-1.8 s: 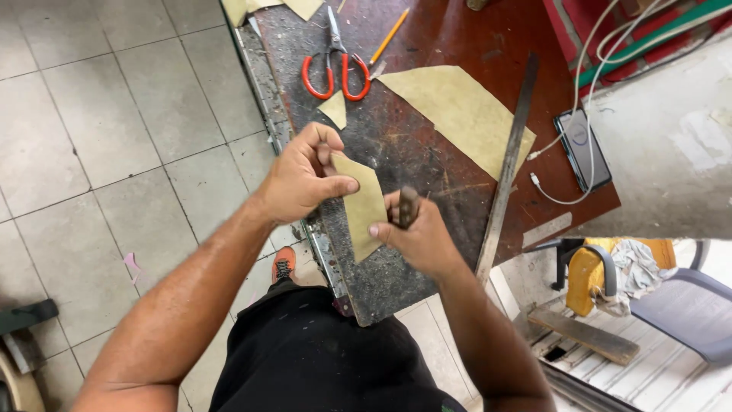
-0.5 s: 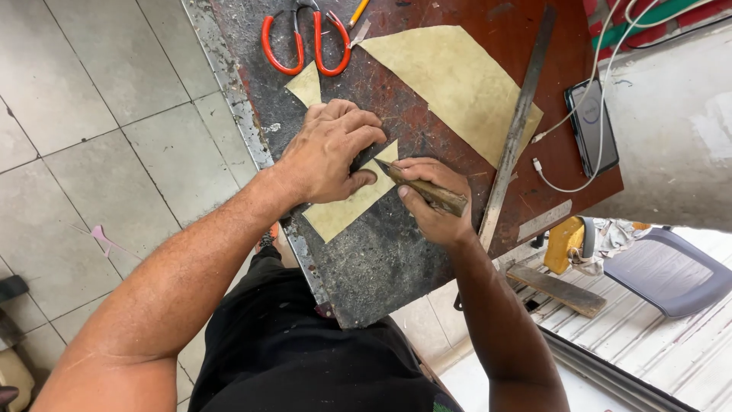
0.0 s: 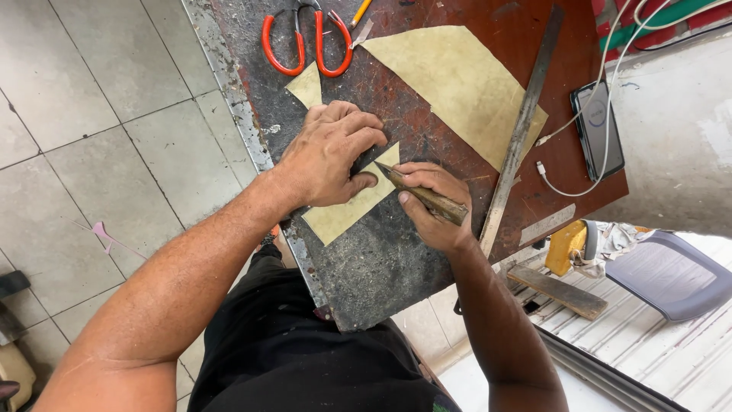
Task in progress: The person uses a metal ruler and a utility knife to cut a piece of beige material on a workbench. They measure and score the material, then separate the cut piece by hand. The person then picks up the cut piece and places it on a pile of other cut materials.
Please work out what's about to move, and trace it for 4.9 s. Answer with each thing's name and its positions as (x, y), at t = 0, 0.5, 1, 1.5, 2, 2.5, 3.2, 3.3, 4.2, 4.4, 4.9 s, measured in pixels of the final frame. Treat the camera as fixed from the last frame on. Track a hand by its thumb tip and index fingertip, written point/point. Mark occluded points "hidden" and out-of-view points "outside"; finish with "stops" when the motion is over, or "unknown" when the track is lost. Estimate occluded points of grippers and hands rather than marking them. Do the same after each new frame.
beige leather strip: (347, 209) (347, 210) (347, 209) (347, 210) (350, 207) (346, 208) (352, 205) (355, 203) (339, 203) (336, 214) (182, 215)
wooden-handled knife: (426, 196) (424, 196) (424, 193) (421, 201) (424, 198) (423, 201) (447, 235) (456, 241) (397, 168) (396, 169) (401, 150)
left hand: (373, 184)/(380, 146) (373, 184)/(380, 149) (372, 167)/(379, 162) (369, 168)/(378, 160) (369, 168)/(375, 161) (369, 168)/(383, 160) (370, 169)/(386, 161) (372, 172)/(379, 160) (300, 216)/(303, 210) (297, 226)/(292, 235) (143, 252)/(149, 231)
right hand: (400, 190)/(403, 181) (400, 189)/(401, 181) (397, 186)/(397, 175) (396, 194)/(397, 184) (398, 192)/(402, 182) (401, 198)/(402, 188) (420, 228)/(424, 224) (424, 235)/(429, 224) (382, 169)/(386, 156) (380, 176)/(388, 155) (385, 156)/(402, 141)

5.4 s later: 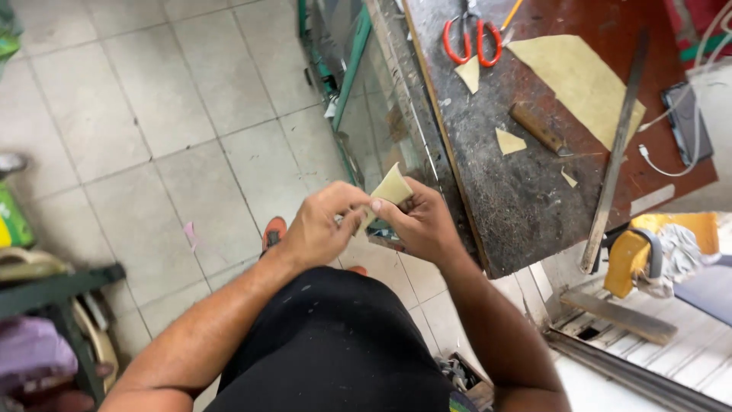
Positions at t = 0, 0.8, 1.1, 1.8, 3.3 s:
beige leather strip: (387, 192) (325, 181) (359, 113) outside outside
large beige leather sheet: (581, 82) (581, 82) (581, 82) (581, 82) outside
left hand: (368, 209)/(376, 199) (303, 168)/(315, 167) (346, 93)/(358, 84) outside outside
right hand: (375, 206)/(379, 200) (337, 184)/(329, 175) (383, 114)/(382, 116) (484, 50)/(509, 40) outside

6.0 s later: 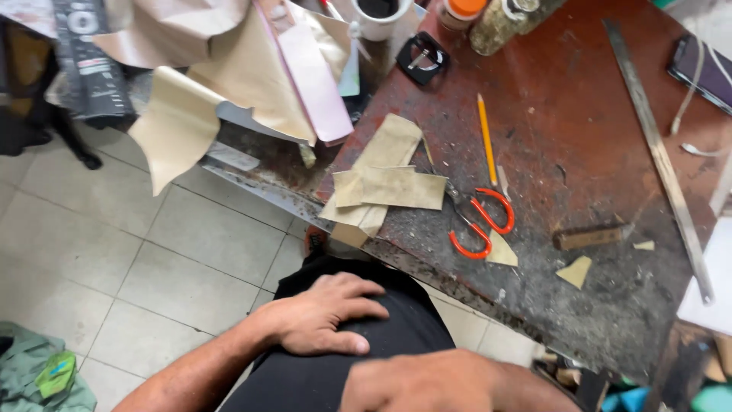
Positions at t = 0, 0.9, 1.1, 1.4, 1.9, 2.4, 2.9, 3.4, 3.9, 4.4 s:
wooden-handled knife: (592, 236) (566, 236) (589, 239) (569, 282) (632, 249) (500, 177) (375, 279) (359, 137) (337, 92) (337, 92)
small beige leather scrap: (500, 251) (500, 251) (500, 251) (500, 251) (492, 273) (482, 300) (335, 282) (301, 189) (258, 70) (258, 70)
white coffee mug: (377, 14) (377, 14) (377, 14) (377, 14) (377, 14) (377, 14) (377, 14) (377, 14) (377, 14) outside
left hand: (365, 349)/(387, 318) (447, 327)/(459, 310) (470, 277)/(478, 269) (445, 246)/(470, 228) (493, 253)/(506, 248) (472, 296)/(473, 299) (328, 292)/(341, 269) (292, 176)/(293, 169) (275, 131)/(270, 90) (388, 56)/outside
right hand: outside (588, 254)/(580, 225) (582, 244)/(584, 228) (558, 294)/(562, 275) (625, 254)/(630, 244) (497, 190)/(499, 163) (381, 279)/(365, 265) (354, 169)/(361, 118) (304, 190)/(302, 149) (481, 272)/(490, 266)

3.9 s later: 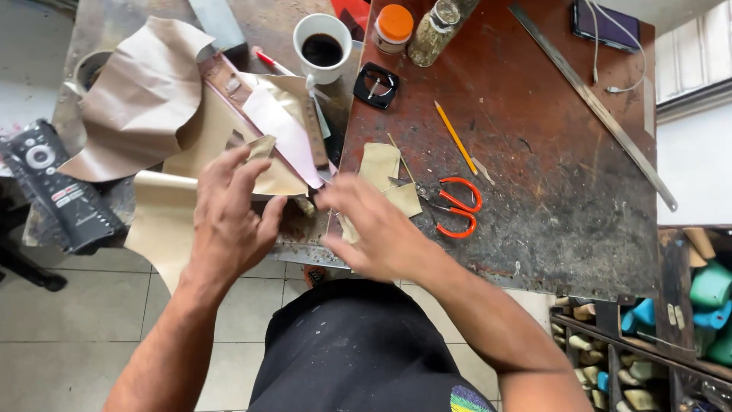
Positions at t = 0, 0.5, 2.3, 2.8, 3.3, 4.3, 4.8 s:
white coffee mug: (321, 48) (323, 48) hidden hidden outside (301, 23) (279, 31)
left hand: (281, 196)/(268, 161) (353, 95)/(310, 2) unknown
right hand: (327, 240)/(317, 205) (499, 253)/(505, 245) unknown

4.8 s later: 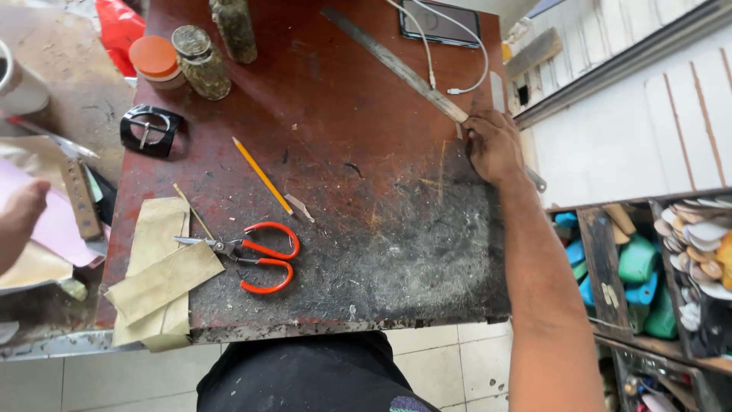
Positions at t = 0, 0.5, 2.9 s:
long metal ruler: (432, 96) (426, 59) (208, 101)
left hand: (41, 183)/(48, 192) (70, 325)/outside outside
right hand: (474, 128)/(463, 124) (469, 85)/(463, 84) (381, 260)/(368, 215)

